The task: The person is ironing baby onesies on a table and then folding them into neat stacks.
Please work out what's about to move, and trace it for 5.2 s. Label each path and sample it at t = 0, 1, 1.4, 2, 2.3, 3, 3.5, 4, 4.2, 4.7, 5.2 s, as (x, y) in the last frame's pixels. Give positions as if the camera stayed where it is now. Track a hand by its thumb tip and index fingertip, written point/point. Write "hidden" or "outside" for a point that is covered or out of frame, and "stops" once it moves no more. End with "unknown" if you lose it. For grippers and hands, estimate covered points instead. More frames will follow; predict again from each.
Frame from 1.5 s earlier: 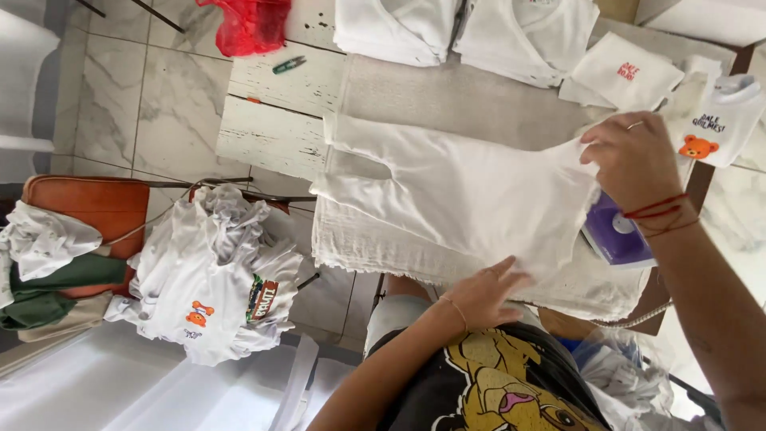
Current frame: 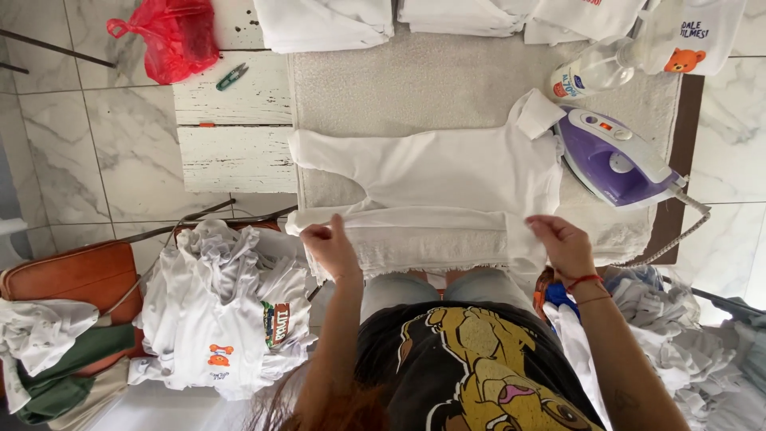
left hand: (340, 217)/(332, 227) (437, 209)/(430, 212) (359, 246)/(362, 237) (367, 238)/(378, 227) (404, 230)/(387, 241) (346, 229)/(338, 228) (393, 208)/(389, 206) (530, 191)/(525, 180) (498, 193)/(495, 199) (474, 177)/(477, 180) (468, 230)/(479, 204)
right hand: (534, 230)/(528, 225) (532, 253)/(522, 250) (543, 272)/(539, 261) (547, 267)/(533, 258) (543, 265)/(528, 255) (556, 244)/(549, 231) (543, 210)/(544, 200) (541, 219)/(548, 196) (541, 219)/(543, 210) (541, 212)/(541, 207) (511, 230)/(502, 204)

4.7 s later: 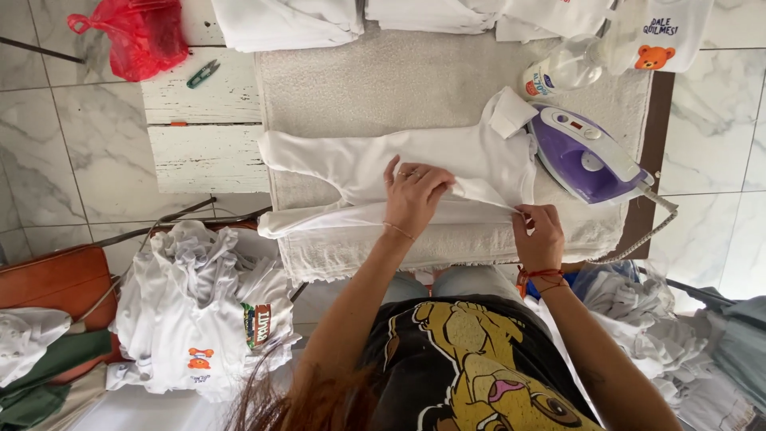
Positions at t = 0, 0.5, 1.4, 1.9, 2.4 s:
white footed baby onesie: (405, 175) (412, 181) hidden hidden (394, 188)
left hand: (449, 181)/(451, 184) (446, 233)/(456, 207) unknown
right hand: (518, 214)/(517, 209) (487, 233)/(478, 207) unknown

